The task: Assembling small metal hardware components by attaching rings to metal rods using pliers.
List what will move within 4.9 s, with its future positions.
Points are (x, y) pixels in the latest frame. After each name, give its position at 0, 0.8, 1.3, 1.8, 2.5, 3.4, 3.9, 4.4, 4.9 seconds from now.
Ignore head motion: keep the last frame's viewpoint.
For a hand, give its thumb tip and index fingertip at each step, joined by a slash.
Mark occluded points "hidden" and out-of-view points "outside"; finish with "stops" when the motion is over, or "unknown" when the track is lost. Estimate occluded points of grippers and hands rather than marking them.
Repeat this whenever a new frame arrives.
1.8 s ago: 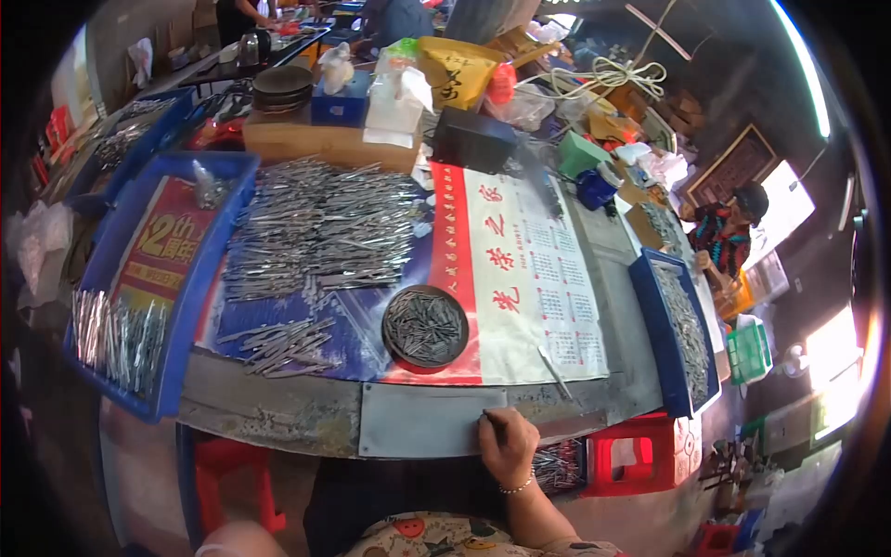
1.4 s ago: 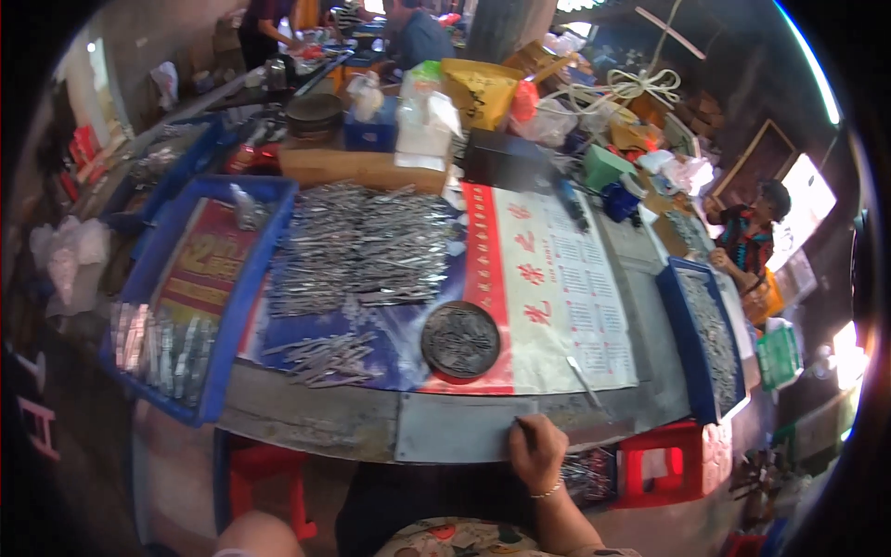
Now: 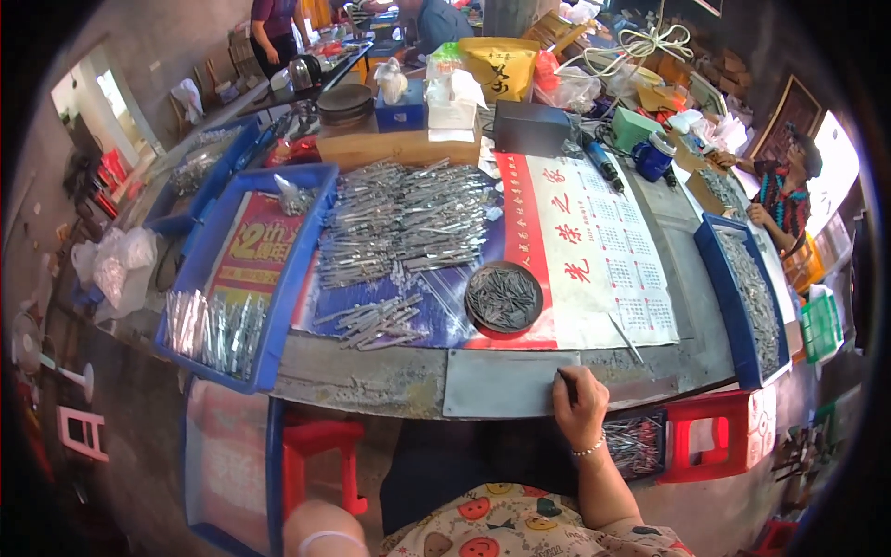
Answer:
small dark metal hand tool: (567, 380) (564, 381) (566, 380) (567, 382) (574, 375) (567, 382) (567, 388) (558, 386) (508, 498)
right hand: (560, 379)/(563, 377) (559, 381)/(563, 378) (560, 379)/(562, 375) (562, 380)/(565, 376) (568, 374)/(569, 367) (564, 381)/(566, 377) (562, 387)/(565, 380) (555, 387)/(560, 377) (514, 509)/(501, 500)

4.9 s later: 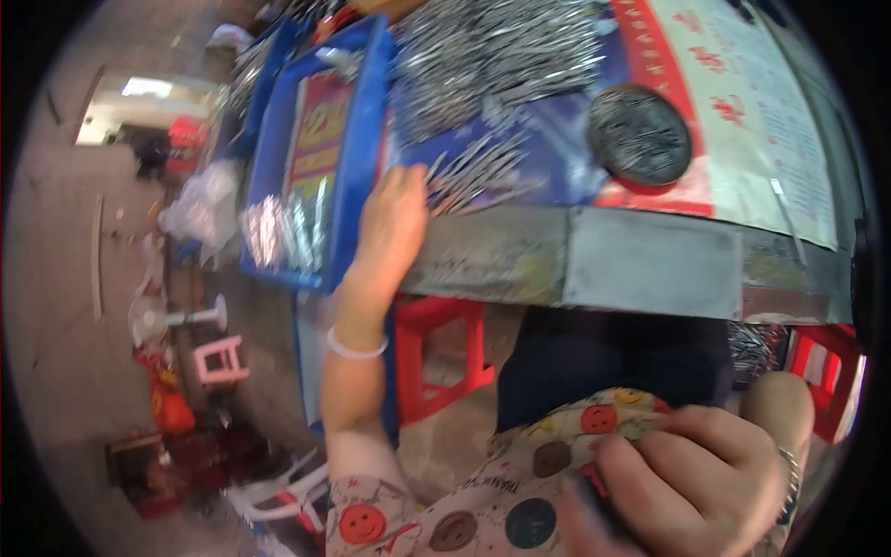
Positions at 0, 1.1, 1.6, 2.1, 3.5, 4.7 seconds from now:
small dark metal hand tool: (599, 504) hidden hidden (763, 377) (701, 280) hidden
left hand: (413, 195)/(418, 182) (385, 423)/(382, 420) (493, 520)/outside unknown

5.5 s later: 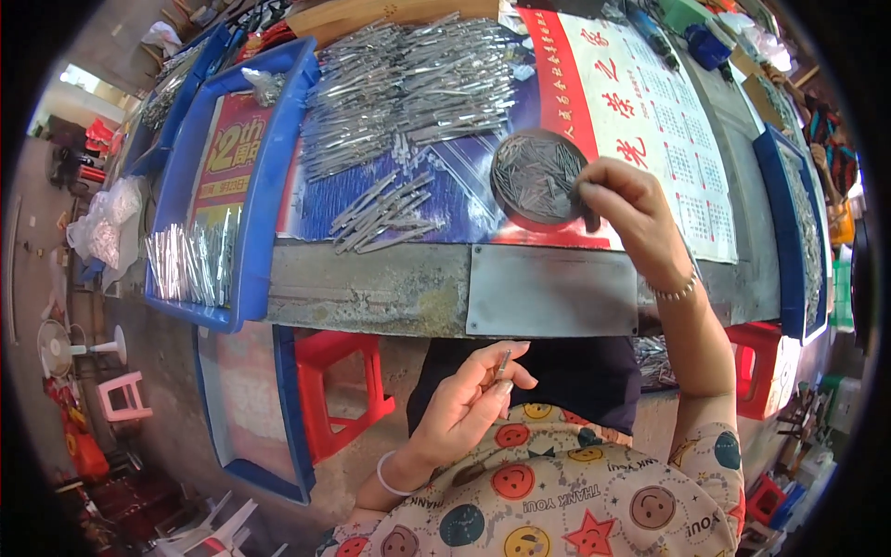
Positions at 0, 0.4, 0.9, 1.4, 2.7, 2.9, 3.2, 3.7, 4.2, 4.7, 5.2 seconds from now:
small dark metal hand tool: (590, 217) (569, 354) (561, 388) (566, 378) (558, 367) (559, 364) (563, 360) (634, 316) (629, 325) (628, 329) (636, 308)
slim silver metal rod: (503, 366) (536, 384) (535, 391) (536, 390) (534, 403) (536, 403) (539, 400) (546, 305) (452, 30) hidden hidden
left hand: (503, 386)/(520, 344) (537, 395)/(553, 371) (537, 399)/(539, 389) (536, 398)/(535, 387) (534, 380)/(544, 395) (534, 381)/(545, 393) (539, 376)/(548, 390) (541, 316)/(547, 306) (456, 34)/(457, 30) (487, 29)/(482, 26) unknown
right hand: (585, 190)/(578, 198) (579, 350)/(570, 338) (572, 383)/(564, 373) (567, 382)/(566, 364) (558, 370)/(557, 374) (557, 371)/(559, 374) (562, 366)/(561, 367) (626, 319)/(631, 310) (614, 328)/(627, 314) (611, 331)/(622, 319) (621, 305)/(628, 301)

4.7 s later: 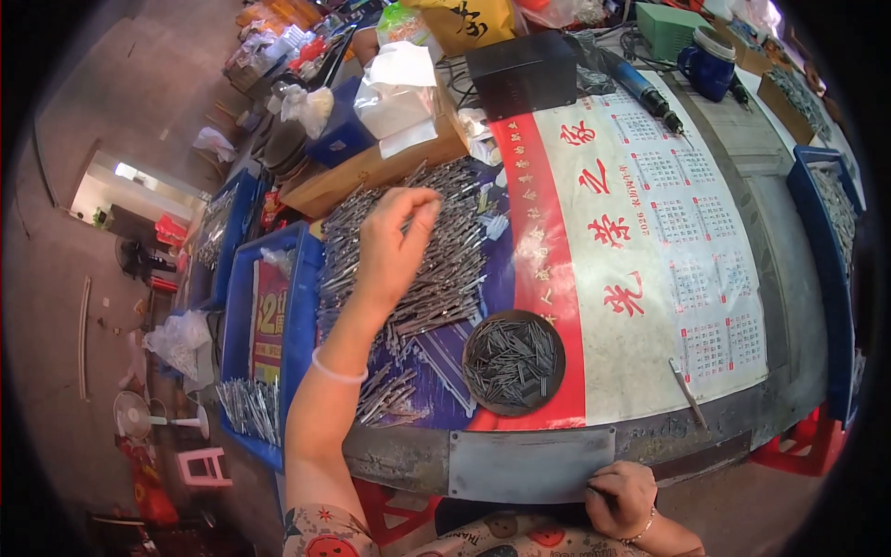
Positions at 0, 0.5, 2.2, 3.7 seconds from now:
small dark metal hand tool: (603, 492) (617, 470) (613, 457) (602, 465)
right hand: (588, 491)/(594, 486) (603, 466)/(608, 464) (613, 455)/(616, 453) (600, 459)/(605, 459)

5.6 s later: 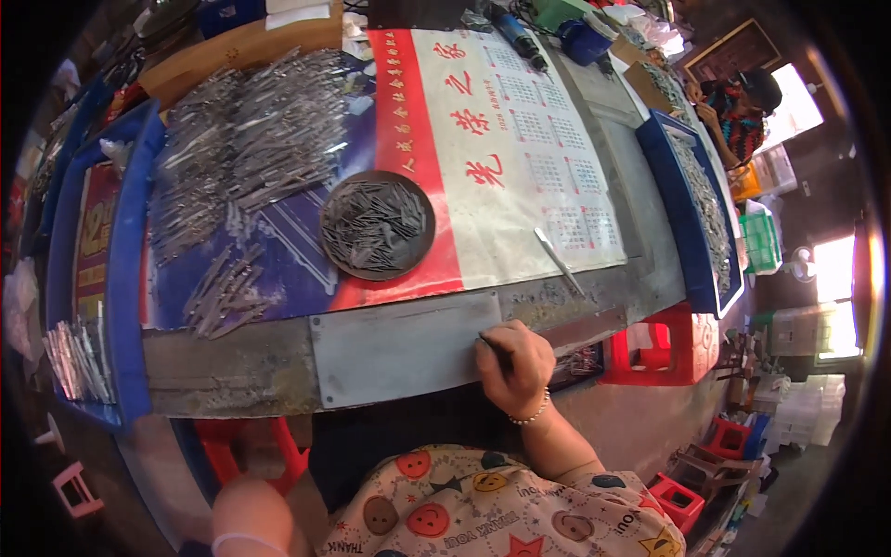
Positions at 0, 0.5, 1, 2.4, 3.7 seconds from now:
small dark metal hand tool: (496, 348) (494, 347) hidden hidden (450, 437)
slim silver metal rod: hidden hidden (213, 283) (411, 454) (426, 449)

